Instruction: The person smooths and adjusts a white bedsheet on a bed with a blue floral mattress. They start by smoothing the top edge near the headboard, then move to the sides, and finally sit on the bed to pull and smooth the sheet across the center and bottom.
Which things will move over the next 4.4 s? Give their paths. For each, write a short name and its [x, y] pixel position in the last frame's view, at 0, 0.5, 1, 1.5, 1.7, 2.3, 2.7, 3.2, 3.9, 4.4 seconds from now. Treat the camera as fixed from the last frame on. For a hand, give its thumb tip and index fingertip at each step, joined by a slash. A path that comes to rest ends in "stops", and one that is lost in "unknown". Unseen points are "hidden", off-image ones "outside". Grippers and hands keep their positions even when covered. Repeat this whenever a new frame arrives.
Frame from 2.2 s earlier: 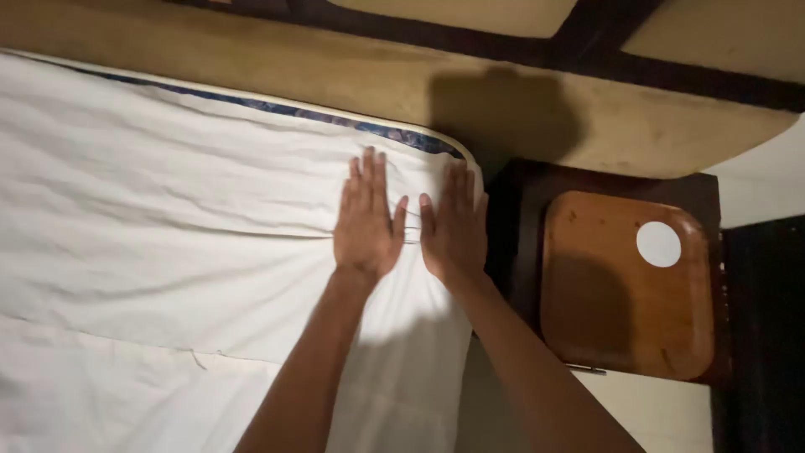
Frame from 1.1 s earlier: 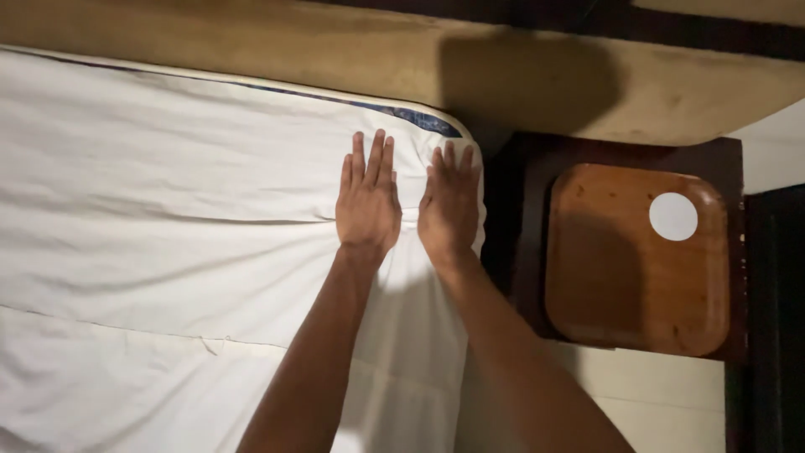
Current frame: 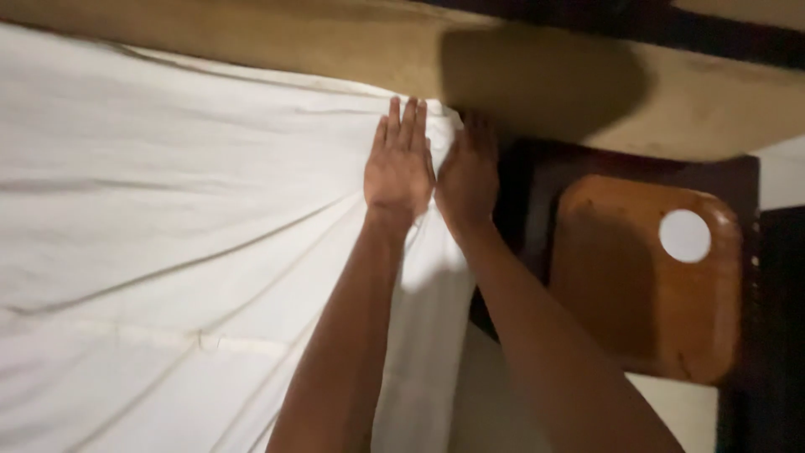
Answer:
white bedsheet: [201, 258] [20, 263] stops
left hand: [427, 143]/[418, 103] [450, 221]/[428, 166] [594, 280]/[528, 157] unknown
right hand: [455, 139]/[461, 121] [539, 211]/[558, 168] outside unknown

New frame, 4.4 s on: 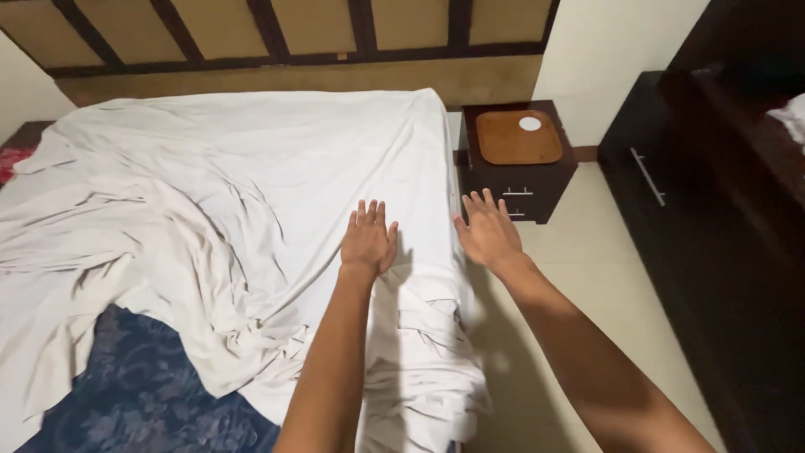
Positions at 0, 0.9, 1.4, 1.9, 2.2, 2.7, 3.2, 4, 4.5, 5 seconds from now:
white bedsheet: [226, 226] [226, 226] [246, 259] [245, 241] [235, 239] [218, 243] [218, 252] [231, 238] [227, 233] [182, 212]
left hand: [395, 223]/[379, 201] [403, 316]/[392, 291] [396, 302]/[388, 277] [398, 305]/[395, 282] [396, 308]/[392, 284] [396, 307]/[393, 284] [383, 291]/[374, 266] [386, 278]/[381, 255] [392, 284]/[389, 260] [418, 264]/[408, 241]
right hand: [456, 217]/[469, 196] [405, 299]/[411, 275] [403, 289]/[411, 265] [404, 294]/[414, 270] [403, 296]/[411, 273] [403, 297]/[407, 273] [394, 277]/[402, 253] [399, 275]/[400, 252] [400, 276]/[405, 253] [430, 250]/[437, 224]

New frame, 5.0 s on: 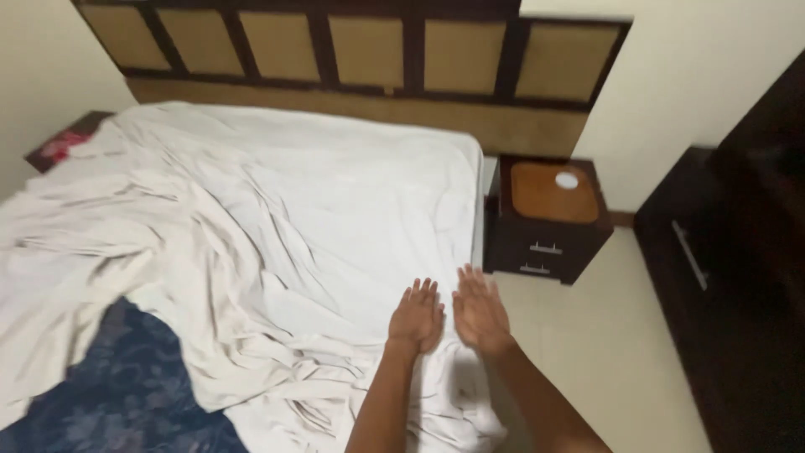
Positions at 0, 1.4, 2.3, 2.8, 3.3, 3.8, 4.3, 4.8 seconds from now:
left hand: [441, 304]/[434, 281] outside unknown
right hand: [454, 293]/[463, 269] outside unknown

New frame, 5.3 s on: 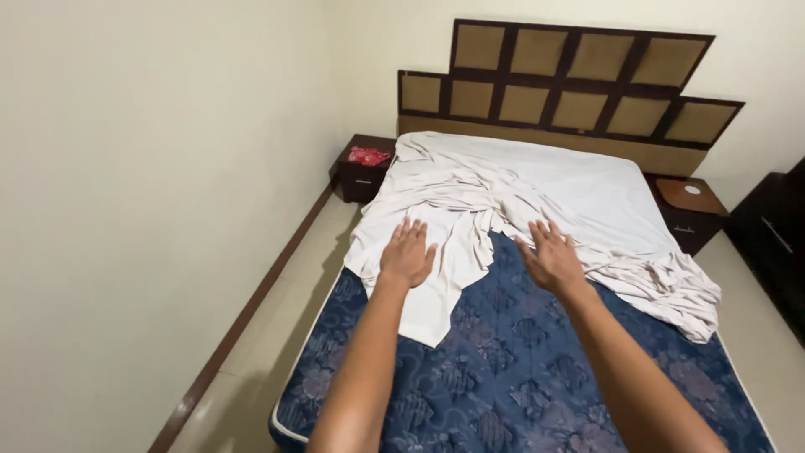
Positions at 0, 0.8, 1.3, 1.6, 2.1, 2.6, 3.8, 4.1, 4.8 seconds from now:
left hand: [436, 248]/[424, 226] [309, 231]/[304, 210] [274, 208]/[270, 190] [264, 197]/[263, 181] [260, 177]/[261, 163] [278, 142]/[278, 132] [324, 107]/[322, 100] [349, 84]/[347, 78] [367, 100]/[363, 96]
right hand: [521, 245]/[536, 225] [377, 226]/[397, 209] [322, 201]/[343, 185] [321, 196]/[342, 183] [297, 174]/[318, 165] [322, 138]/[339, 130] [365, 101]/[380, 96] [391, 90]/[404, 84] [406, 103]/[412, 96]

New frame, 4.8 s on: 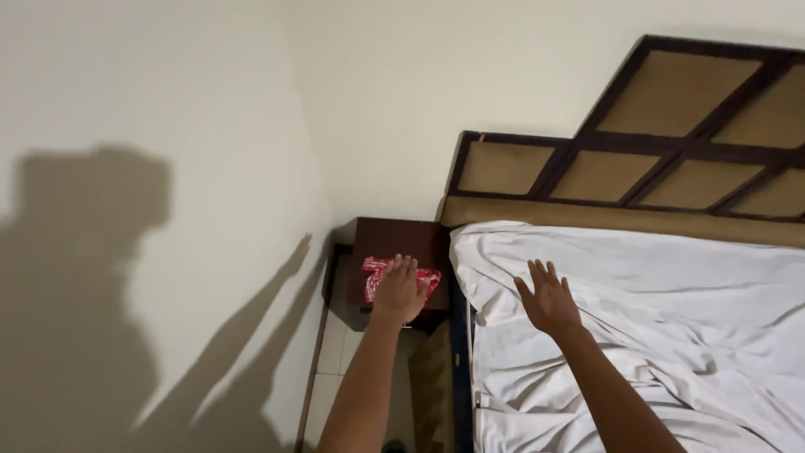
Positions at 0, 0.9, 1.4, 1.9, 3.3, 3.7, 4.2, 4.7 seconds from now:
white bedsheet: [642, 346] [642, 346] [570, 312] [562, 312] [556, 299] [555, 298] [567, 304] [578, 314]
left hand: [427, 279]/[411, 256] [472, 295]/[460, 280] [496, 296]/[490, 279] [494, 294]/[487, 277] [489, 271]/[485, 256] [489, 270]/[486, 255] [489, 277]/[484, 261] [507, 308]/[499, 289]
right hand: [519, 289]/[524, 264] [509, 292]/[520, 274] [497, 298]/[502, 280] [494, 295]/[499, 277] [489, 274]/[494, 257] [488, 272]/[494, 255] [489, 278]/[495, 261] [509, 310]/[524, 293]

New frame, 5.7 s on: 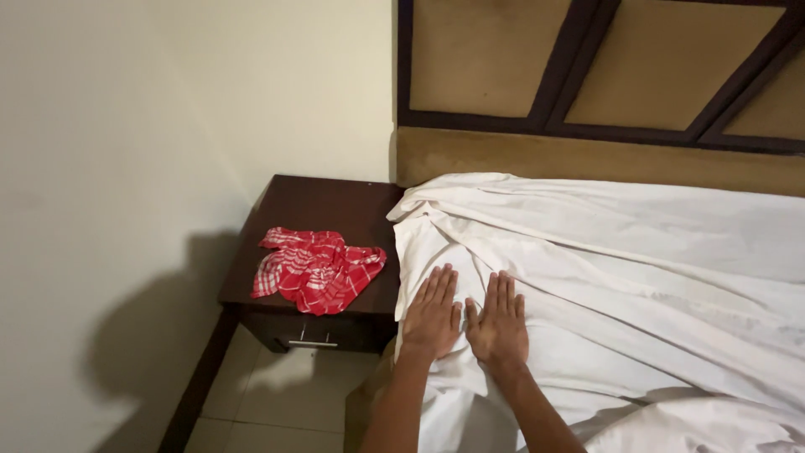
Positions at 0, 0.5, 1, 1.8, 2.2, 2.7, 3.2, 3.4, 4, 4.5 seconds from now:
white bedsheet: [597, 321] [592, 322] [590, 323] [597, 324] [598, 318] [606, 322] [606, 330] stops
left hand: [459, 304]/[453, 271] [449, 311]/[441, 278] [441, 319]/[433, 286] [433, 334]/[426, 300] [478, 304]/[471, 271] [480, 313]/[474, 278] [462, 337]/[459, 300] [458, 345]/[457, 307] [455, 356]/[453, 317] [450, 362]/[449, 323]
right hand: [469, 301]/[497, 274] [459, 308]/[489, 279] [451, 316]/[481, 283] [444, 330]/[477, 297] [488, 299]/[515, 267] [487, 304]/[516, 276] [469, 333]/[501, 302] [466, 340]/[500, 306] [462, 351]/[498, 315] [459, 357]/[495, 322]

